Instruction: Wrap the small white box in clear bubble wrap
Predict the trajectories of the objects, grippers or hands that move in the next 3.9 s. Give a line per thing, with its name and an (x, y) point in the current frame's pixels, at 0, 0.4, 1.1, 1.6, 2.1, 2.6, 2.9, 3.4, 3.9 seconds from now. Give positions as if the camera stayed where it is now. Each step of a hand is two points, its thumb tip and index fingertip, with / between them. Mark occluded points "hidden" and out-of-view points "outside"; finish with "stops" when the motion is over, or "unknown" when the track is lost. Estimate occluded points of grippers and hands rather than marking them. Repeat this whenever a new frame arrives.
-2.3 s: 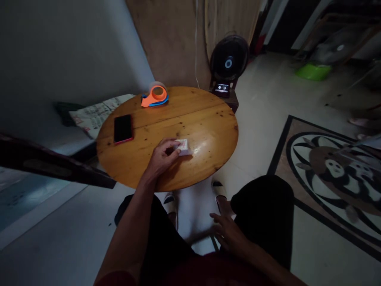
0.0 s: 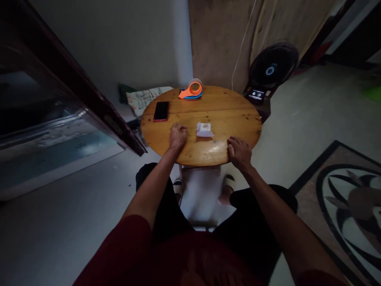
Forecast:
small white box: (205, 129) (205, 129) (205, 129) (205, 129) (204, 120) (203, 119) (203, 120) (203, 120) (205, 124)
clear bubble wrap: (205, 131) (205, 131) (205, 131) (205, 131) (203, 123) (204, 121) (204, 122) (204, 122) (206, 118)
left hand: (184, 130)/(187, 129) (183, 129)/(186, 129) (184, 129)/(187, 128) (200, 135)/(195, 115) (203, 126)/(198, 108) (203, 126)/(198, 107) (202, 124)/(198, 106) (202, 125)/(198, 107) (205, 128)/(201, 106)
right hand: (230, 145)/(227, 141) (230, 145)/(227, 141) (231, 145)/(227, 142) (220, 136)/(221, 123) (208, 126)/(203, 111) (208, 113)/(208, 112) (207, 118)/(205, 117) (207, 112)/(204, 113) (213, 97)/(212, 102)

